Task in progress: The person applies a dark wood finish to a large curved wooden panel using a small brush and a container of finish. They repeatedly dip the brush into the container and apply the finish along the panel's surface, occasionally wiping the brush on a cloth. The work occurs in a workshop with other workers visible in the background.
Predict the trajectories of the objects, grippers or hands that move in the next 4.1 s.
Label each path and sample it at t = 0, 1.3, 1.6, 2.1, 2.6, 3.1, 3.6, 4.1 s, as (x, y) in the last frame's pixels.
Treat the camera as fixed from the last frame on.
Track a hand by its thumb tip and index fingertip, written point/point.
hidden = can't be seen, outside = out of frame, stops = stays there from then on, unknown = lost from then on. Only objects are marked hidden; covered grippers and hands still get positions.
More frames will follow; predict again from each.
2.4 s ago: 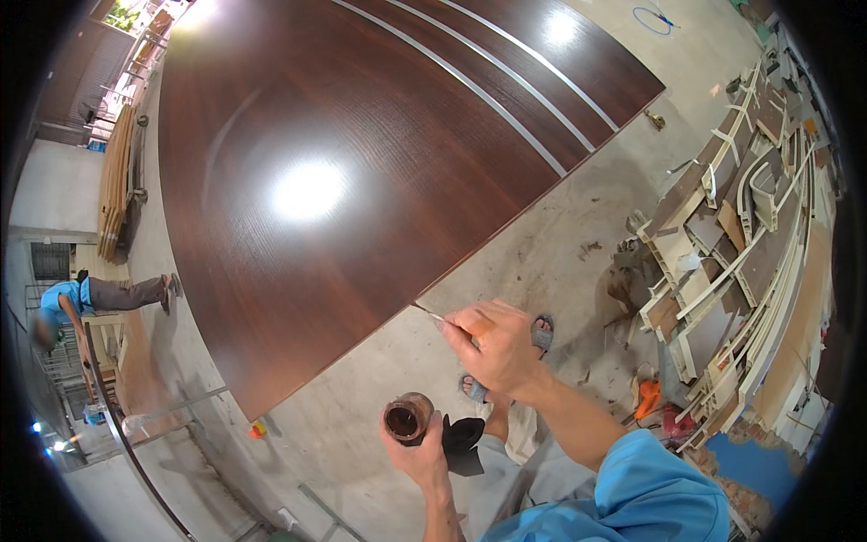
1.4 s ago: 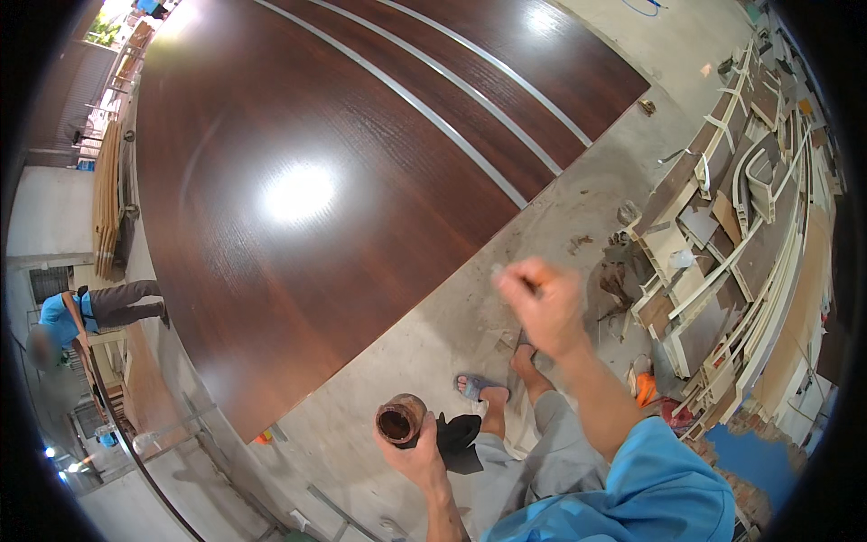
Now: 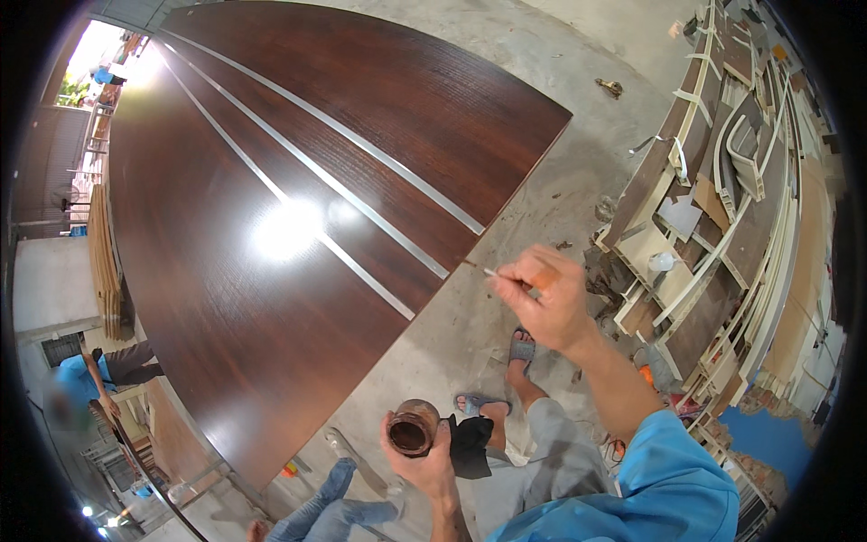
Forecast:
jar of dark wood finish: (412, 428) (446, 408) (445, 409) (438, 420) (424, 436) (391, 480) (370, 514) (360, 536)
small thin paintbrush: (493, 274) (595, 139) (537, 226) (552, 198) (469, 310) (406, 369) (337, 436) (291, 479)
black cloth: (470, 446) (503, 428) (502, 428) (494, 438) (481, 451) (441, 492) (409, 523) outside
left hand: (443, 423)/(388, 414) (481, 404)/(417, 391) (480, 403)/(416, 391) (472, 414)/(408, 404) (457, 431)/(397, 420) (418, 475)/(368, 468) (388, 510)/(352, 506) (373, 532)/(345, 531)
right hand: (505, 269)/(514, 268) (594, 150)/(598, 157) (543, 224)/(552, 229) (539, 220)/(550, 223) (465, 312)/(476, 310) (405, 377)/(419, 377) (336, 442)/(348, 443) (292, 484)/(301, 483)

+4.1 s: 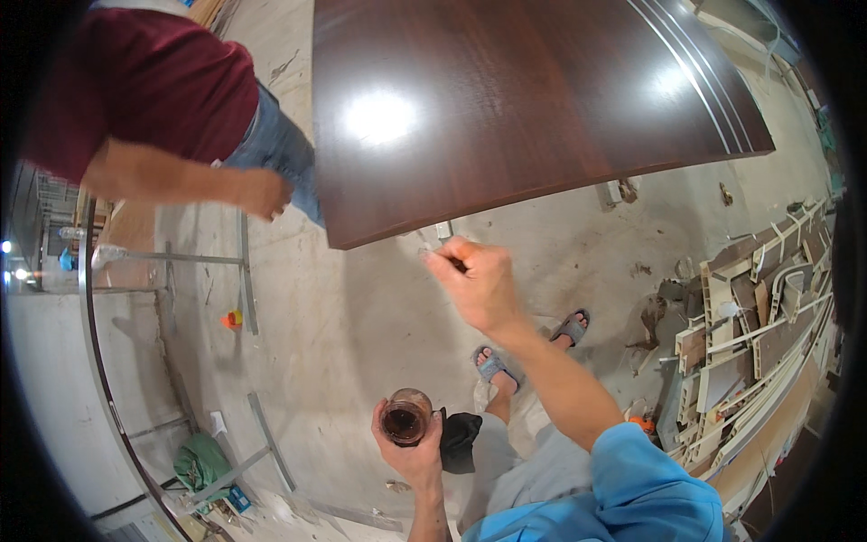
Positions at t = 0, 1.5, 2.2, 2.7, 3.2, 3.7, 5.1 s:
jar of dark wood finish: (406, 417) (358, 393) (351, 436) (405, 383) (608, 272) (732, 227) (717, 209)
small thin paintbrush: (433, 249) (718, 131) (696, 136) (677, 141) (788, 154) (749, 226) (762, 180)
black cloth: (459, 440) (708, 144) (253, 286) (630, 115) (772, 134) (737, 213) (736, 237)
left hand: (439, 415)/(381, 402) (388, 390)/(341, 377) (375, 433)/(329, 430) (440, 371)/(411, 361) (629, 283)/(587, 247) (740, 245)/(721, 198) (727, 227)/(706, 185)
right hand: (428, 257)/(438, 266) (718, 135)/(723, 149) (254, 324)/(262, 318) (676, 147)/(686, 157) (787, 154)/(788, 160) (747, 232)/(747, 241) (760, 182)/(765, 186)

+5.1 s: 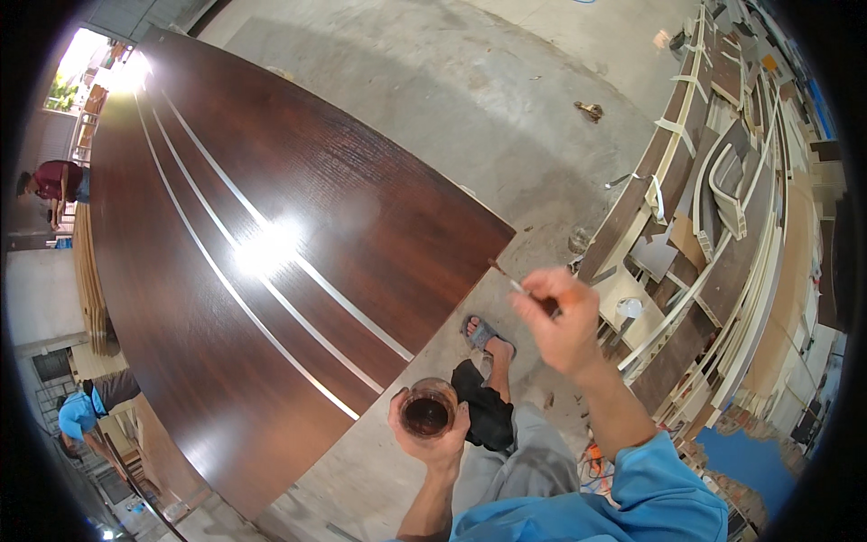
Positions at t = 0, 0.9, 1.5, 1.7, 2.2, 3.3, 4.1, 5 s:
jar of dark wood finish: (428, 411) (434, 403) (425, 410) (418, 416) (414, 425) (384, 474) (366, 517) (342, 538)
small thin paintbrush: (519, 287) (545, 253) (471, 344) (495, 312) (516, 291) (427, 392) (361, 440) (343, 460)
black cloth: (485, 411) (492, 403) (482, 410) (475, 414) (470, 420) (433, 468) (405, 506) (373, 531)
left hand: (467, 404)/(398, 393) (472, 398)/(404, 386) (459, 403)/(396, 394) (453, 411)/(389, 402) (447, 418)/(384, 411) (411, 467)/(361, 464) (384, 509)/(348, 511) (355, 530)/(327, 533)
right hand: (512, 299)/(527, 296) (541, 262)/(544, 270) (482, 340)/(494, 342) (482, 338)/(495, 336) (507, 314)/(514, 317) (419, 408)/(425, 407) (357, 454)/(362, 454) (342, 466)/(346, 466)

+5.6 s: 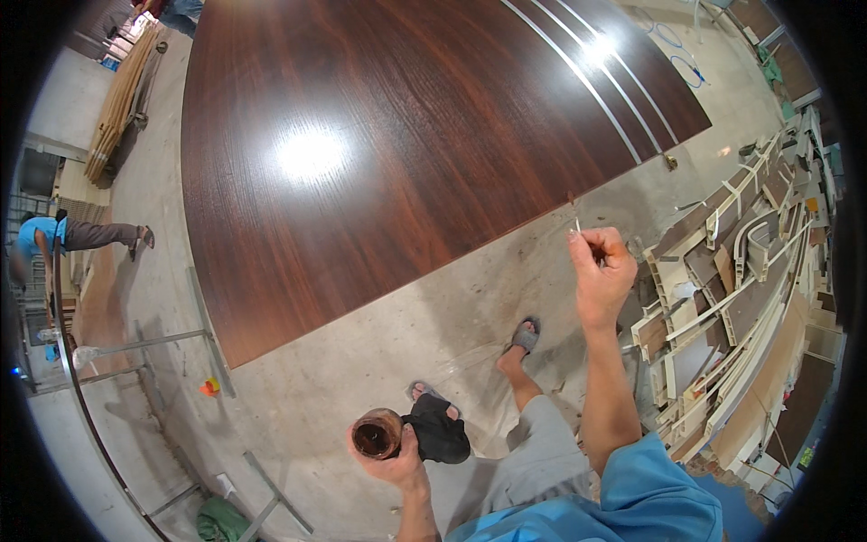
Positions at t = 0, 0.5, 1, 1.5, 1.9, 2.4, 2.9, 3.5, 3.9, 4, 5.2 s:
jar of dark wood finish: (377, 435) (349, 460) (310, 474) (293, 476) (288, 488) (683, 392) (783, 153) (739, 54) (730, 22) (732, 20) (743, 37)
small thin paintbrush: (578, 228) (342, 349) (280, 377) (253, 401) (398, 420) (740, 320) (792, 138) (756, 24) hidden hidden (751, 11)
black cloth: (438, 432) (406, 448) (355, 466) (334, 472) (339, 509) (716, 452) (800, 225) (771, 111) (757, 52) (757, 46) (762, 52)
left hand: (407, 427)/(352, 422) (374, 451)/(327, 450) (330, 466)/(292, 463) (312, 469)/(276, 466) (318, 488)/(265, 470) (721, 378)/(662, 359) (791, 182)/(770, 113) (751, 72)/(722, 33) (734, 25)/(719, 13) (735, 23)/(726, 13) (743, 41)/(740, 32)
right hand: (568, 238)/(573, 245) (352, 355)/(358, 355) (290, 380)/(294, 380) (259, 402)/(262, 400) (393, 427)/(400, 432) (750, 270)/(732, 270) (795, 144)/(784, 143) (762, 28)/(759, 25) unknown

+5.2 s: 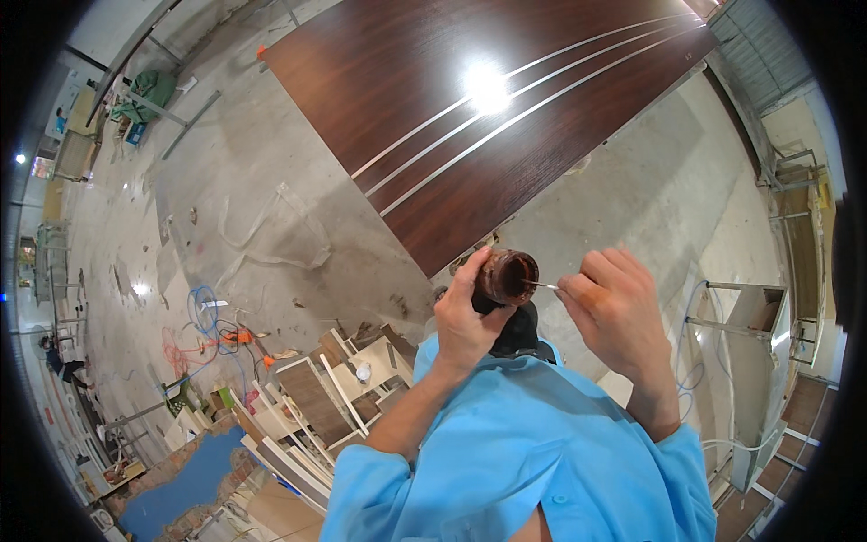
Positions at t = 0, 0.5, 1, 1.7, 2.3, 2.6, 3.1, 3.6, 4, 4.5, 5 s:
jar of dark wood finish: (507, 278) (541, 271) (510, 348) (456, 369) (452, 374) (446, 376) (433, 382) (426, 387) (426, 388) (422, 381) (424, 365)
small thin paintbrush: (553, 286) (603, 284) (542, 248) (509, 236) (517, 233) (483, 261) (472, 273) (467, 274) (453, 283) (444, 295) (520, 233)
black cloth: (516, 329) (572, 325) (554, 365) (499, 385) (494, 388) (490, 388) (478, 393) (471, 398) (470, 399) (467, 394) (470, 379)
left hand: (518, 296)/(485, 248) (570, 287)/(524, 251) (542, 344)/(491, 331) (484, 371)/(439, 354) (479, 375)/(435, 360) (474, 376)/(430, 362) (461, 383)/(417, 370) (456, 386)/(411, 376) (454, 387)/(412, 377) (449, 381)/(405, 370) (451, 367)/(409, 352)
right hand: (569, 298)/(574, 297) (610, 287)/(611, 284) (547, 254)/(544, 251) (511, 244)/(510, 241) (514, 241)/(511, 240) (485, 266)/(483, 264) (469, 279)/(470, 278) (460, 287)/(461, 286) (457, 288)/(458, 284) (450, 295)/(452, 293) (517, 240)/(518, 239)

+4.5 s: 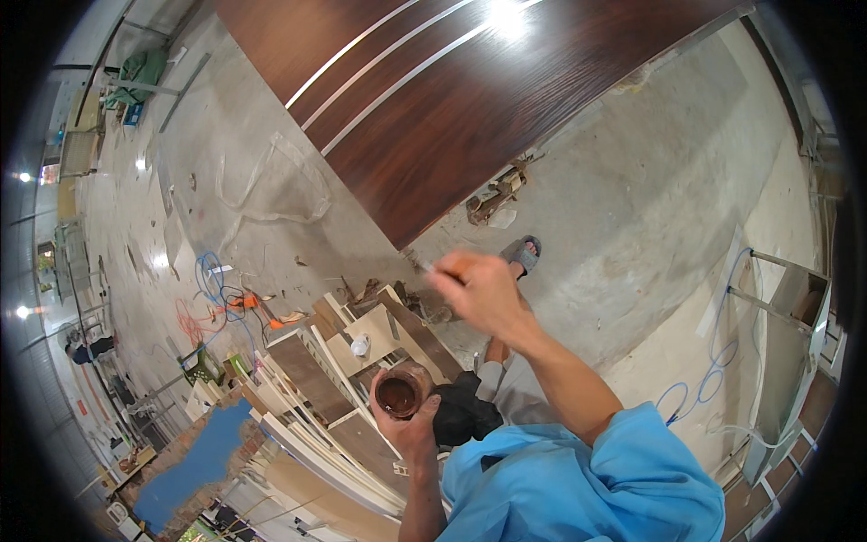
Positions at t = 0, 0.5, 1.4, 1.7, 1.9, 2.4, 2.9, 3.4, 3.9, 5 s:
jar of dark wood finish: (402, 392) (405, 371) (468, 319) (485, 312) (486, 318) (463, 320) (524, 280) (558, 279) (526, 272) (693, 141)
small thin paintbrush: (432, 270) (553, 172) (603, 133) (573, 157) (584, 149) (512, 221) (599, 289) (619, 288) (635, 212) (790, 94)
black cloth: (465, 412) (469, 393) (533, 344) (548, 334) (550, 338) (529, 352) (560, 342) (588, 334) (575, 323) (729, 208)
left hand: (440, 395)/(382, 374) (443, 376)/(385, 350) (515, 328)/(437, 290) (532, 324)/(453, 279) (535, 330)/(453, 285) (508, 326)/(437, 287) (555, 295)/(497, 244) (583, 296)/(536, 242) (560, 286)/(502, 240) (718, 179)/(669, 102)
right hand: (441, 271)/(445, 266) (549, 182)/(550, 182) (599, 143)/(594, 150) (579, 157)/(576, 159) (576, 165)/(576, 165) (530, 209)/(525, 206) (616, 307)/(623, 297) (637, 309)/(639, 300) (638, 223)/(631, 214) (790, 89)/(783, 92)

